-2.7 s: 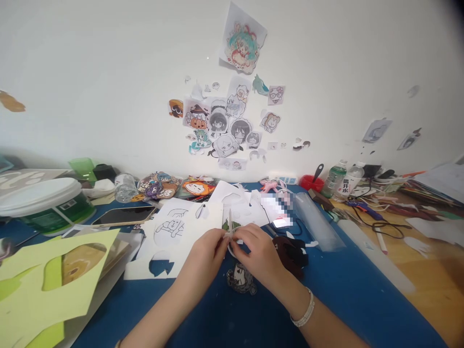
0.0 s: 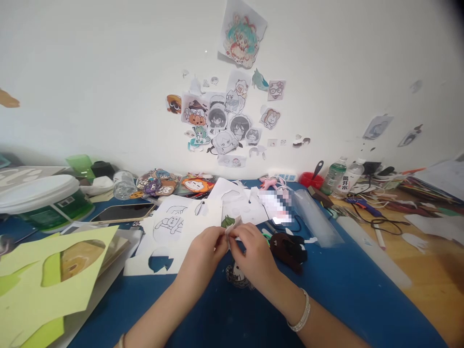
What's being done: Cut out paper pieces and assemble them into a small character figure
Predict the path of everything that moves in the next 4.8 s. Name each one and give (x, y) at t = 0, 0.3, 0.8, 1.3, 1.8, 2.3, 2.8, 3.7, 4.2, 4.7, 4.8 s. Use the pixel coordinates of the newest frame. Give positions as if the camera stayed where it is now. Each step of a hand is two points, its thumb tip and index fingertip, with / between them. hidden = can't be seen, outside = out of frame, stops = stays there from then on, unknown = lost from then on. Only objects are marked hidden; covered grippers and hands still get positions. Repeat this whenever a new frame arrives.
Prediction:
cream paper cutout: (231, 227) (232, 227) (232, 226) (232, 227) (232, 226) (232, 227) (231, 228) (234, 228) (228, 238) (213, 219) (210, 218)
printed paper face template: (233, 226) (233, 226) (233, 226) (233, 226) (233, 225) (233, 227) (233, 228) (236, 226) (235, 226) (244, 213) (245, 212)
left hand: (225, 237)/(227, 240) (226, 237)/(229, 242) (228, 239)/(229, 241) (227, 238)/(229, 241) (227, 238)/(229, 241) (226, 239)/(228, 243) (223, 237)/(223, 248) (230, 239)/(230, 245) (222, 231)/(223, 238) (201, 214)/(201, 218) (198, 212)/(198, 217)
right hand: (233, 236)/(229, 241) (235, 235)/(230, 240) (237, 239)/(230, 243) (237, 239)/(230, 244) (237, 239)/(229, 244) (236, 240)/(228, 245) (234, 242)/(225, 247) (238, 236)/(233, 244) (243, 236)/(239, 241) (264, 217)/(263, 224) (270, 211)/(269, 223)

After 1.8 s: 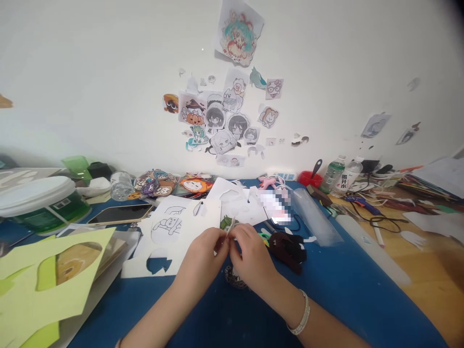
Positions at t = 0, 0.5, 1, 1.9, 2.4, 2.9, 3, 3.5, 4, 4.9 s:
cream paper cutout: (231, 227) (230, 228) (229, 229) (232, 229) (226, 239) (211, 220) (208, 220) (213, 223) (215, 227) hidden
printed paper face template: (232, 226) (232, 227) (232, 228) (235, 227) (233, 227) (243, 213) (244, 213) (227, 215) (232, 218) (236, 213)
large cream sheet with cut-out holes: (173, 242) (173, 242) (173, 242) (173, 242) (173, 242) (173, 242) (173, 242) (173, 242) (173, 242) (189, 239)
left hand: (225, 239)/(228, 242) (224, 240)/(227, 244) (221, 238)/(222, 249) (228, 240)/(229, 246) (221, 232)/(222, 239) (199, 215)/(199, 219) (196, 213)/(197, 218) (204, 217)/(204, 223) (211, 221)/(211, 228) (199, 239)/(187, 237)
right hand: (235, 240)/(228, 245) (234, 241)/(227, 246) (233, 242)/(223, 248) (237, 237)/(232, 245) (242, 236)/(238, 242) (263, 218)/(262, 225) (269, 212)/(268, 223) (244, 224)/(235, 225) (250, 219)/(243, 213) (249, 216)/(246, 213)

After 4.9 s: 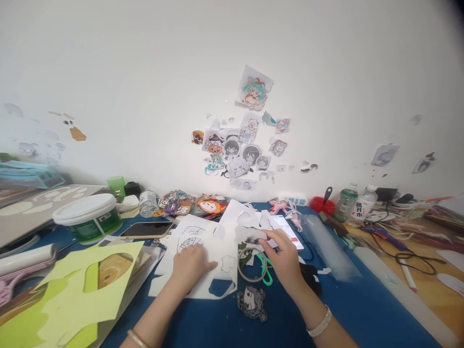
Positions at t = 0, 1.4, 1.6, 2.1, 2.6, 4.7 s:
printed paper face template: (250, 235) (244, 248) (244, 246) (242, 246) (246, 256) hidden
large cream sheet with cut-out holes: (206, 257) (241, 257) (241, 257) (240, 256) (245, 258) hidden
left hand: (214, 259)/(202, 256) (235, 241)/(232, 242) (234, 239)/(232, 238) (233, 238)/(229, 236) (241, 258)/(235, 271) unknown
right hand: (263, 239)/(259, 235) (259, 239)/(259, 224) (260, 237)/(258, 223) (253, 251)/(248, 234) (256, 249)/(249, 240) (274, 260)/(266, 254)

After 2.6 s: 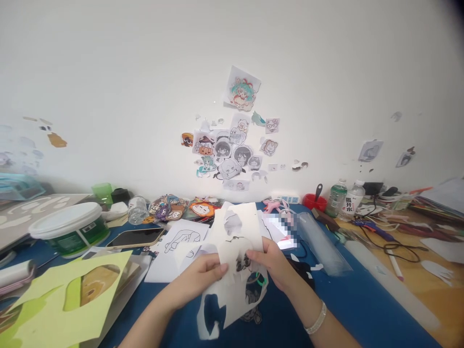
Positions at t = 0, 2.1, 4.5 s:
green scissors: (260, 280) (260, 280) (251, 249)
right hand: (247, 252)/(241, 242) (268, 260)/(260, 255) (260, 235)/(246, 233)

